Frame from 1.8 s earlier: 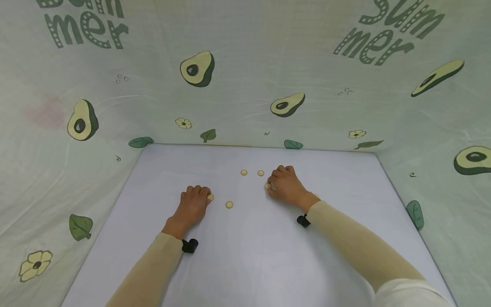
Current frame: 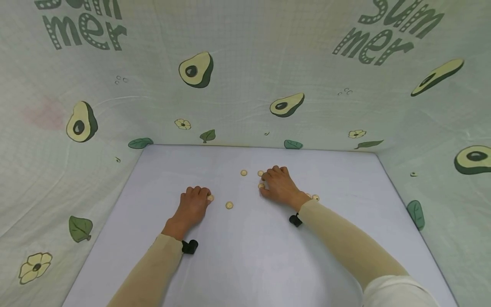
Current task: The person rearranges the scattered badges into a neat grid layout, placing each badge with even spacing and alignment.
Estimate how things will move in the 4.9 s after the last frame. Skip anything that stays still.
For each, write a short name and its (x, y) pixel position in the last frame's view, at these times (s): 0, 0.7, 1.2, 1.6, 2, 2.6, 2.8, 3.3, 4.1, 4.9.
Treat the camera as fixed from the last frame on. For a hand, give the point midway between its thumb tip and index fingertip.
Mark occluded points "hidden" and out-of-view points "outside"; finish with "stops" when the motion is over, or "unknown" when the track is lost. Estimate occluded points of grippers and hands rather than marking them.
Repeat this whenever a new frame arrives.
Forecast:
round cream badge with dark mark: (308, 197) (308, 197) (308, 197) (308, 196) (304, 195) (304, 195) (304, 195) (304, 196) (303, 197) (294, 189)
right hand: (264, 185) (303, 182) (315, 193) (313, 197) (307, 198) (308, 197) (307, 197) (307, 197) (307, 200) (297, 190)

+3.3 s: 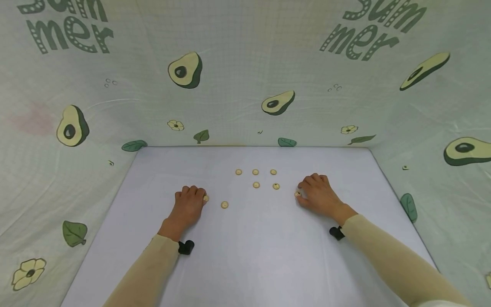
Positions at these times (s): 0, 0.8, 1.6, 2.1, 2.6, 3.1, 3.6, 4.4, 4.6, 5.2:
round cream badge with dark mark: (298, 194) (297, 194) (288, 187) (273, 183) (255, 181) (243, 184) (238, 186) stops
right hand: (301, 194) (301, 197) (291, 187) (275, 185) (258, 185) (244, 185) (240, 188) (239, 188) (239, 188) (242, 185)

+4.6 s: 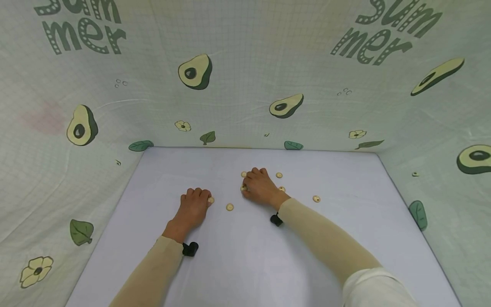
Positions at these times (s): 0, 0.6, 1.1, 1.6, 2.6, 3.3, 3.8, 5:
round cream badge with dark mark: (316, 199) (316, 199) hidden hidden (317, 199) (317, 199) (317, 199) (302, 195)
right hand: (245, 190) (248, 187) (277, 181) (312, 185) (321, 199) (322, 200) (321, 200) (305, 196)

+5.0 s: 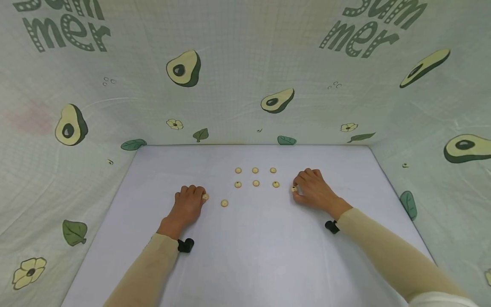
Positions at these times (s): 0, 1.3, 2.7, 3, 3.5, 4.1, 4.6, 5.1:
round cream badge with dark mark: (295, 189) (279, 200) stops
right hand: (298, 190) (284, 202) (283, 202) (283, 201) (262, 189) (229, 200) (224, 205) (226, 205)

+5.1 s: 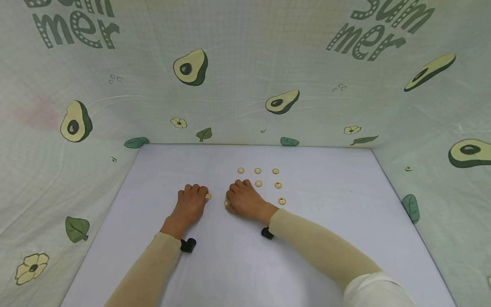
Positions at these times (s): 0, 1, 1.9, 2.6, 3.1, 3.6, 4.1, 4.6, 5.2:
round cream badge: (227, 203) (234, 199) (261, 196) (260, 200) stops
round cream badge: (208, 196) (208, 196) (208, 196) (208, 196) (208, 196) (208, 196) (208, 196) (208, 197) (226, 199)
right hand: (229, 204) (238, 200) (264, 198) (263, 202) stops

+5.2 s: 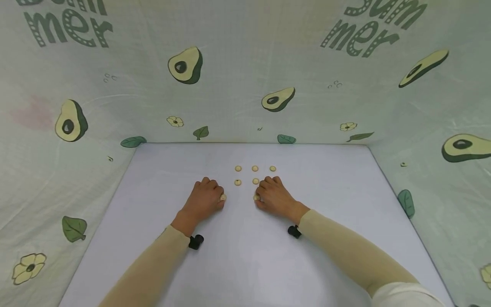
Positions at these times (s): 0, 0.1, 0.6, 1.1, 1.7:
round cream badge: (223, 197) (226, 199) (234, 199) stops
left hand: (221, 200) (225, 201) (234, 203) stops

